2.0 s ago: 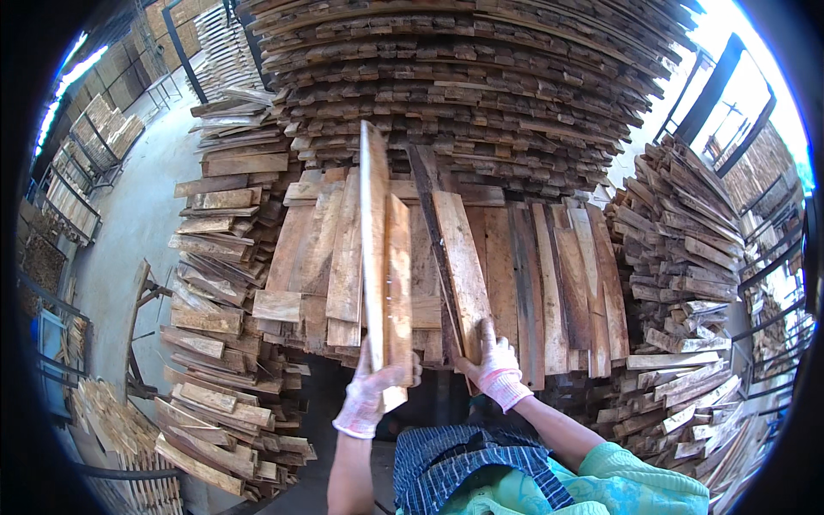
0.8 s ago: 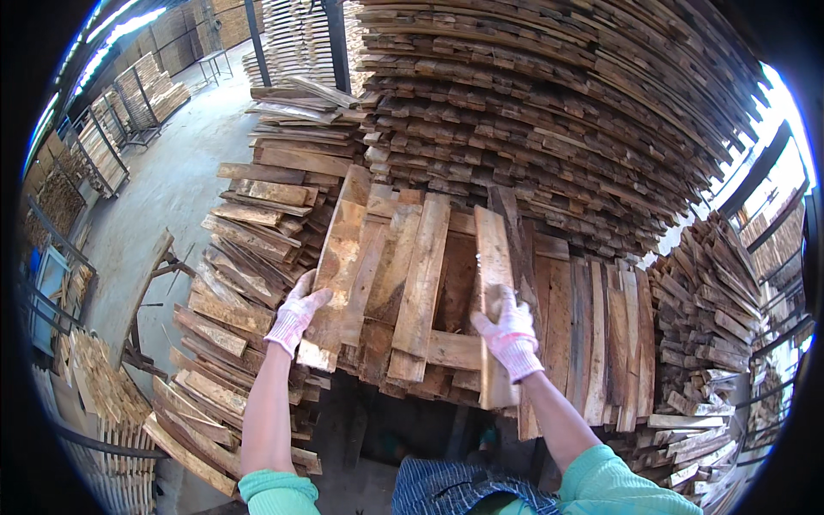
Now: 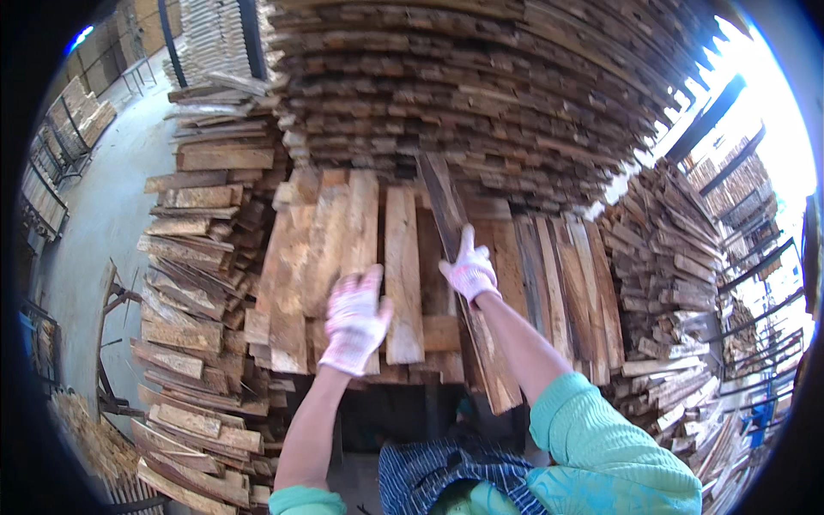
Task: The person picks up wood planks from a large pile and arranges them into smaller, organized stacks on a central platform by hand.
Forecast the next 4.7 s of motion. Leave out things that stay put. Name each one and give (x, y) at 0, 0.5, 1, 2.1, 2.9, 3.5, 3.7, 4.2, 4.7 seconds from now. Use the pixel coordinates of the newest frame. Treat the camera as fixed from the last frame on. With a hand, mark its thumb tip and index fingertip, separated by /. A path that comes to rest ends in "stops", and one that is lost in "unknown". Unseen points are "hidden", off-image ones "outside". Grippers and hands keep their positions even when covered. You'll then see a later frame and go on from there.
long dark brown plank: (465, 277) (453, 298) (465, 246) hidden (481, 227) (513, 260) (533, 265) (508, 237) (530, 237)
bunch of reddish-brown planks: hidden hidden (187, 460) (177, 443) (173, 451) (195, 455) (208, 438) (470, 273) (503, 252)
left hand: (384, 303)/(364, 269) (422, 316)/(407, 282) (289, 459)/(274, 454) (252, 442)/(232, 457) (234, 448)/(236, 446) (204, 487)/(212, 490) (227, 509)/(232, 498) (420, 405)/(396, 393) (471, 308)/(430, 280)
right hand: (439, 264)/(470, 227) (428, 277)/(455, 247) (445, 235)/(465, 206) (483, 213)/(495, 189) (469, 231)/(485, 199) (510, 283)/(500, 234) (533, 290)/(514, 250) (512, 252)/(488, 223) (526, 253)/(503, 223)

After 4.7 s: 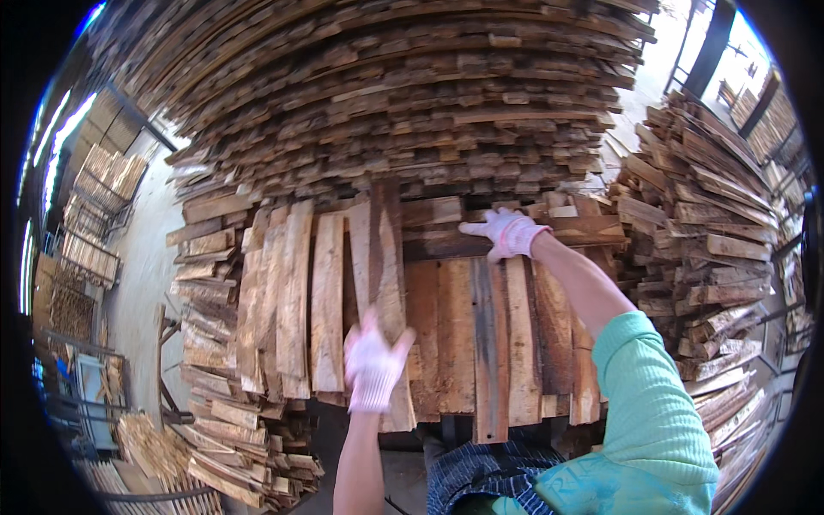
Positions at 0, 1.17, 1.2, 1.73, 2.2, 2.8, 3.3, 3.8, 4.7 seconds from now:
long dark brown plank: (509, 237) (488, 235) (485, 235) (492, 231) stops
bunch of reddish-brown planks: (384, 296) (414, 459) (425, 463) (499, 425) (529, 418) (439, 425) (481, 429) (456, 461) (555, 391)
left hand: (407, 339)/(364, 311) (403, 474)/(403, 457) (413, 477)/(415, 462) (479, 428)/(487, 417) (504, 419)/(509, 408) (464, 419)/(478, 411) (474, 431)/(488, 424) (485, 450)/(495, 436) (391, 387)/(414, 393)
right hand: (494, 261)/(464, 228) (598, 217)/(626, 205) (598, 217)/(626, 204) (607, 280)/(615, 273) (607, 284)/(604, 273) (620, 300)/(600, 307) (615, 300)/(600, 309) (566, 370)/(568, 329) (553, 395)/(533, 375)

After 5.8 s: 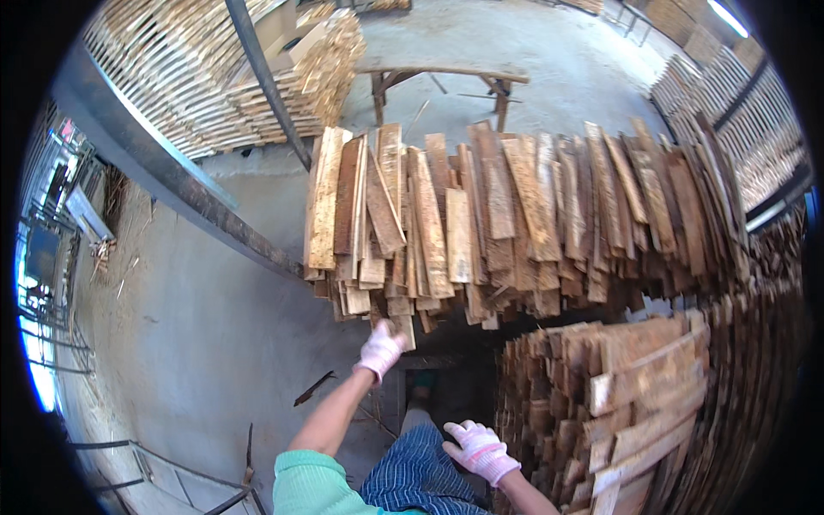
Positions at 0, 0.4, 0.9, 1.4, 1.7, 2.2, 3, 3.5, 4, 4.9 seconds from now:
wide yellowish planks: (324, 197) (319, 197) (330, 193) (346, 197) (344, 269) (367, 283) outside outside (683, 462) (664, 334)
dark red plank: (348, 196) (348, 196) (348, 196) (367, 204) (374, 266) (385, 283) outside outside stops
tan plank with dark stains: (388, 180) (388, 180) (387, 182) (395, 195) (416, 250) (417, 295) outside outside outside (641, 462)
brown plank: (382, 206) (382, 206) (370, 202) (384, 206) (404, 269) (499, 383) outside outside outside outside
left hand: (404, 336)/(390, 326) (320, 246)/(299, 245) (339, 249)/(320, 253) (358, 254)/(345, 258) (358, 342)/(368, 337) (353, 326)/(374, 331) outside/(628, 498) outside/(644, 480) (640, 458)/(655, 410) (642, 333)/(637, 311)
right hand: (445, 446)/(450, 426) (410, 277)/(418, 262) (371, 240)/(391, 247) (392, 250)/(399, 255) (422, 326)/(424, 326) (402, 322)/(408, 308) outside outside outside (636, 452)/(653, 457)

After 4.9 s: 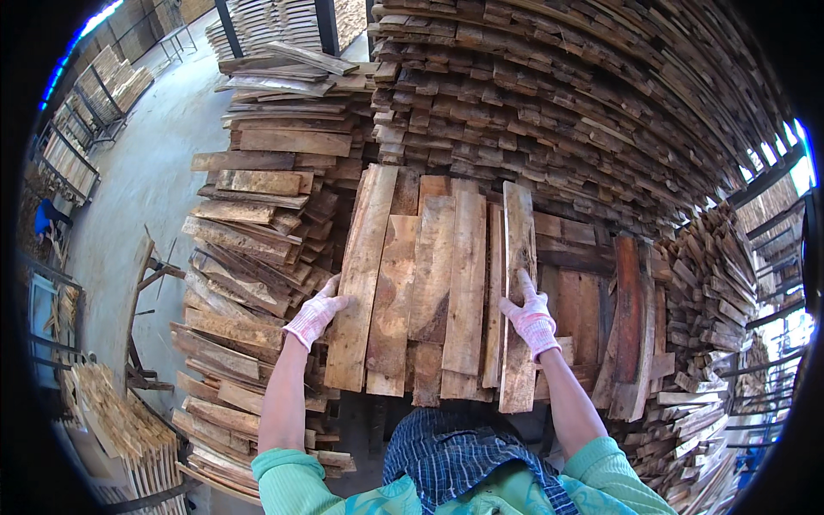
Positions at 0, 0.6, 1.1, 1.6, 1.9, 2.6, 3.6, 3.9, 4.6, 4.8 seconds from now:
wide yellowish planks: (362, 277) (360, 269) (359, 270) (363, 259) (359, 273) stops
tan plank with dark stains: (519, 296) (494, 298) (510, 304) (622, 318) hidden hidden (601, 319) (638, 339) (568, 314) (547, 312)
brown plank: (646, 328) (646, 328) (646, 328) (646, 328) (646, 328) (646, 328) (646, 328) (646, 328) (556, 312) (537, 316)
left hand: (358, 292)/(346, 272) (367, 251)/(348, 238) (356, 255)/(338, 239) (360, 284)/(334, 274) (368, 278)/(344, 275) (373, 275)/(347, 268) (334, 279)/(317, 269) (319, 275)/(303, 269) (347, 279)/(325, 272) (347, 283)/(324, 270)
right hand: (501, 306)/(523, 274) (474, 310)/(508, 273) (490, 308)/(521, 273) (607, 333)/(634, 305) (621, 328)/(648, 303) (604, 318)/(631, 291) (584, 324)/(609, 296) (622, 354)/(649, 328) (551, 322)/(581, 289) (529, 315)/(558, 284)

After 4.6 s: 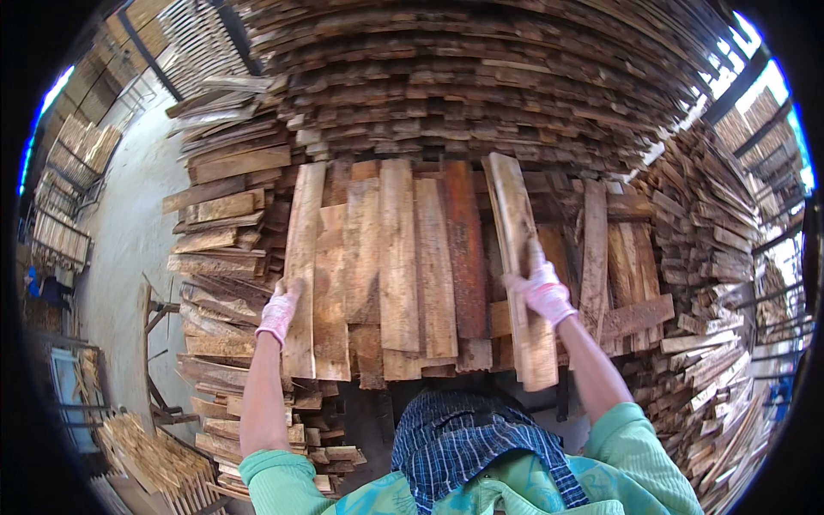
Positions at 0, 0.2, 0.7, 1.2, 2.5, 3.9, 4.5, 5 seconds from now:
tan plank with dark stains: (523, 270) (496, 272) (606, 271) (576, 263) (531, 265) stops
brown plank: (509, 270) (487, 279) (502, 278) stops
left hand: (299, 280)/(284, 277) (300, 284)/(281, 276) (295, 248)/(284, 251) (286, 251)/(275, 255) (491, 306)/(473, 280) (456, 310)/(437, 286) (314, 484)/(312, 485) (294, 493)/(286, 509)
right hand: (507, 282)/(537, 240) (480, 280)/(508, 241) (589, 274)/(614, 251) (560, 285)/(589, 244) (584, 264)/(579, 250) (545, 216)/(529, 187) (306, 454)/(288, 436) (299, 438)/(279, 413)

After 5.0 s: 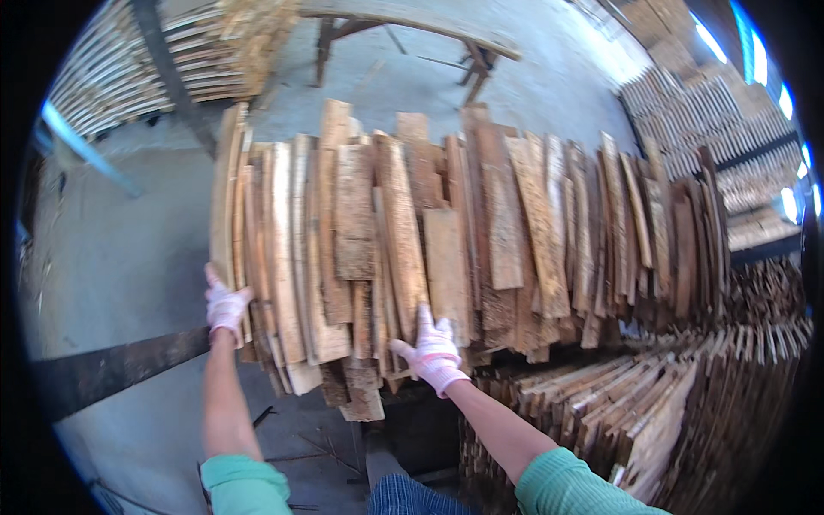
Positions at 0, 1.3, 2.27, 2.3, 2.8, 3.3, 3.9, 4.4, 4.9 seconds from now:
bunch of orange-tan planks: (403, 238) (356, 274) (360, 278) (354, 277) (373, 348) (591, 485) (609, 498) (621, 501) (620, 503)
bunch of brown planks: (497, 200) (492, 211) (488, 211) (482, 214) (588, 416) (658, 497) (655, 483) (684, 448) (677, 439)
left hand: (249, 294)/(206, 266) (377, 356)/(369, 339) (386, 347)/(363, 324) (389, 346)/(360, 321) (349, 427)/(376, 416) outside outside outside outside
right hand: (394, 343)/(428, 304) (484, 308)/(513, 259) (467, 297)/(489, 285) (464, 299)/(486, 286) (539, 506)/(536, 479) outside (610, 509)/(630, 491) (663, 458)/(679, 438) (660, 449)/(675, 427)

